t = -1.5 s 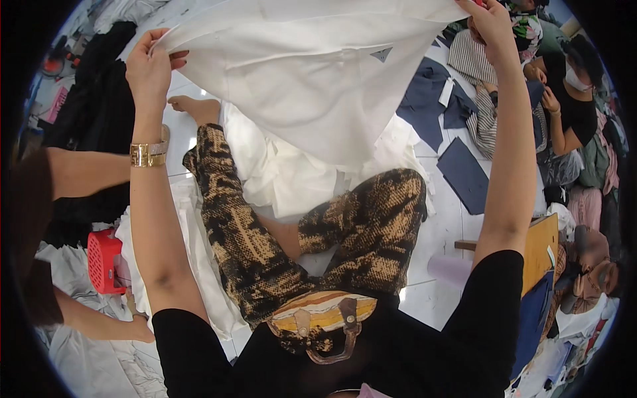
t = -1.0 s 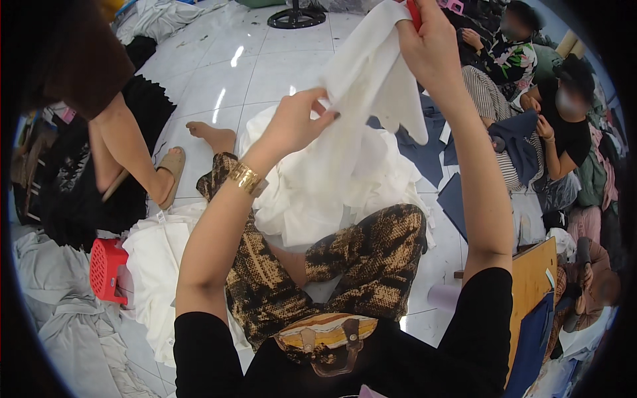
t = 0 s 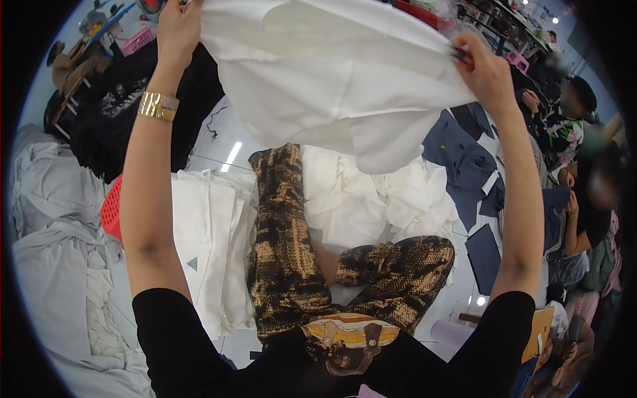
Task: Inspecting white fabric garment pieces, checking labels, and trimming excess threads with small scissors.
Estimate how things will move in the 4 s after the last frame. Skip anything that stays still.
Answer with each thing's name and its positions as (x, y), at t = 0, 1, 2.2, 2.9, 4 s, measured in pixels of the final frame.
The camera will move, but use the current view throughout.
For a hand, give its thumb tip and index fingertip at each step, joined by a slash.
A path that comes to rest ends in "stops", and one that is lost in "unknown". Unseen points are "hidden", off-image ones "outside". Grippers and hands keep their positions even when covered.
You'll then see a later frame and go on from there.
red thread snips: (463, 57) (373, 249) outside (178, 13) (360, 218)
white garment piece: (333, 80) (282, 214) (259, 146) (71, 213) (210, 235)
left hand: outside (221, 258)/(223, 234) (201, 172)/(192, 163) unknown
right hand: (454, 56)/(461, 42) (368, 249)/(369, 240) outside (142, 8)/(144, 3) (349, 219)/(357, 215)

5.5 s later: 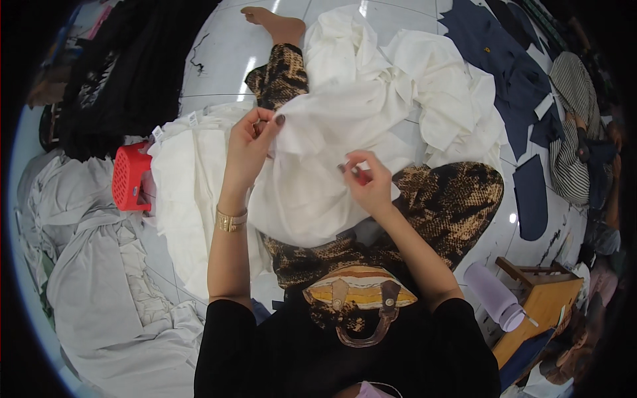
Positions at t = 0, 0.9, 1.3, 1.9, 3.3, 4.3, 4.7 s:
red thread snips: (358, 176) (347, 222) (341, 220) (333, 217) (355, 51) (343, 121) (358, 133)
white garment piece: (318, 164) (306, 173) (314, 171) (316, 168) (236, 180) (263, 199) (267, 195)
left hand: (285, 124)/(282, 129) (295, 225)/(297, 211) (311, 230)/(327, 197) (317, 231)/(334, 195) (95, 223)/(81, 204) (312, 131)/(323, 124) (319, 133)/(334, 119)
right hand: (347, 167)/(354, 151) (337, 210)/(317, 206) (337, 221)/(327, 228) (332, 216)/(330, 233) (329, 55)/(326, 50) (346, 101)/(326, 100) (361, 113)/(342, 117)

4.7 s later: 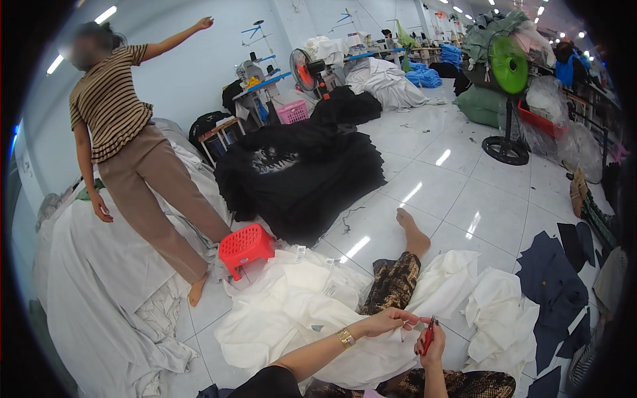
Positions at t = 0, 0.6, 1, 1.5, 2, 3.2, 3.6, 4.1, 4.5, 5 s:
red thread snips: (428, 335) (426, 356) (413, 357) (408, 358) (410, 355) (391, 351) (443, 303) (474, 294) (541, 197) (506, 267)
white garment piece: (343, 343) (327, 344) (377, 334) (379, 336) (380, 336) (343, 322) (359, 305) (369, 290) (421, 245) (341, 234)
left hand: (404, 325)/(418, 321) (410, 340)/(423, 331) (392, 343)/(417, 330) (396, 352)/(416, 340) (395, 351)/(417, 338) (309, 310)/(309, 302) (317, 278)/(317, 278) (314, 285)/(317, 275) (337, 184)/(333, 177) (214, 197)/(215, 189)
right hand: (438, 323)/(424, 321) (434, 341)/(425, 343) (414, 344)/(402, 349) (408, 347)/(397, 356) (408, 344)/(400, 354) (386, 350)/(388, 339) (429, 301)/(433, 292) (457, 288)/(459, 282) (535, 170)/(536, 176) (497, 134)/(489, 123)

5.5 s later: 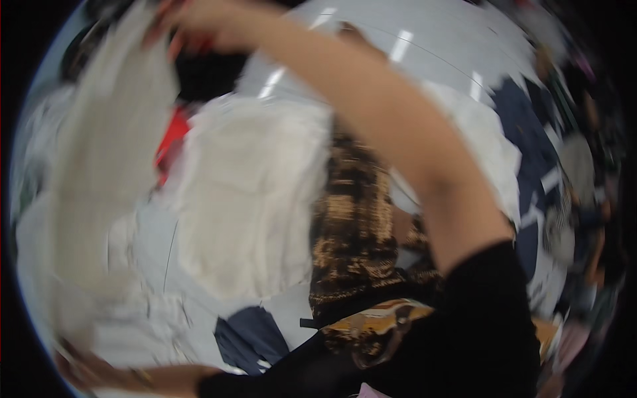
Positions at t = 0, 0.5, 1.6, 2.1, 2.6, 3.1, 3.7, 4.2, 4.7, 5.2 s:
red thread snips: (465, 144) (427, 171) (424, 214) (541, 165) (469, 244) (398, 191) (446, 209) (439, 238) (436, 238) (436, 204)
white garment piece: (105, 159) (241, 190) stops
white garment piece: (414, 131) (413, 139) (366, 221) (445, 114) (384, 212) (361, 203) (395, 210) (408, 221) (416, 215) (395, 214)
left hand: (78, 339)/(70, 340) (315, 243)/(323, 222) (338, 175)/(349, 140) (286, 29)/(302, 5) (306, 194)/(315, 164) (370, 165)/(361, 159) (422, 193)/(438, 174) (419, 228)/(440, 207) (418, 237)/(440, 215) (416, 241)/(440, 200)
right hand: (154, 29)/(154, 24) (419, 168)/(424, 162) (413, 219)/(420, 200) (525, 153)/(533, 144) (461, 247)/(455, 243) (383, 193)/(390, 182) (455, 194)/(436, 194) (438, 219)/(435, 240) (431, 221)/(429, 241) (419, 210)/(435, 187)

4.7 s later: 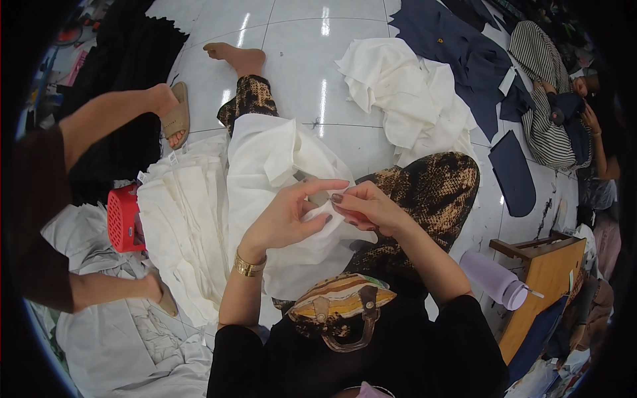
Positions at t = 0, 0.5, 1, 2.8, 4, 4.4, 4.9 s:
red thread snips: (350, 212) (354, 171) (363, 84) (77, 142) hidden (325, 163) (381, 130)
white garment piece: (289, 204) (291, 204) (286, 202) (75, 285) (181, 240) stops
white garment piece: (393, 88) (393, 88) (393, 88) hidden (391, 84) (338, 117) (274, 126)
left hand: (323, 219)/(342, 187) (310, 228)/(320, 175) (236, 241)/(229, 225) (112, 378)/(107, 374) (346, 158)/(347, 142) (334, 164)/(320, 142) (209, 127)/(222, 111)
right hand: (336, 197)/(344, 217) (334, 185)/(348, 153) (353, 84)/(358, 79) (54, 150)/(51, 146) (408, 79)/(421, 72) (313, 158)/(308, 149) (362, 139)/(361, 128)

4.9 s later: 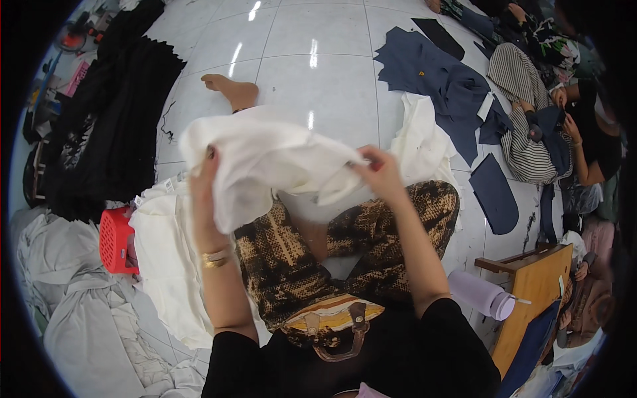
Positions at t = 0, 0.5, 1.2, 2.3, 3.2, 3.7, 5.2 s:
red thread snips: (366, 162) (338, 149) (324, 204) (469, 159) (383, 149) (347, 228) (352, 176)
white garment piece: (269, 159) (265, 232) (243, 220) (345, 180) (270, 192) (270, 201) (278, 203)
left hand: (211, 157)/(222, 143) (176, 201)/(158, 185) (166, 225)/(176, 212) (263, 144)/(269, 132) (297, 209)/(288, 191) (306, 224)/(314, 192) (227, 183)/(216, 170)
right hand: (348, 171)/(348, 161) (315, 164)/(314, 156) (314, 204)/(314, 199) (483, 133)/(479, 126) (348, 148)/(346, 137) (339, 231)/(328, 211) (338, 188)/(344, 178)

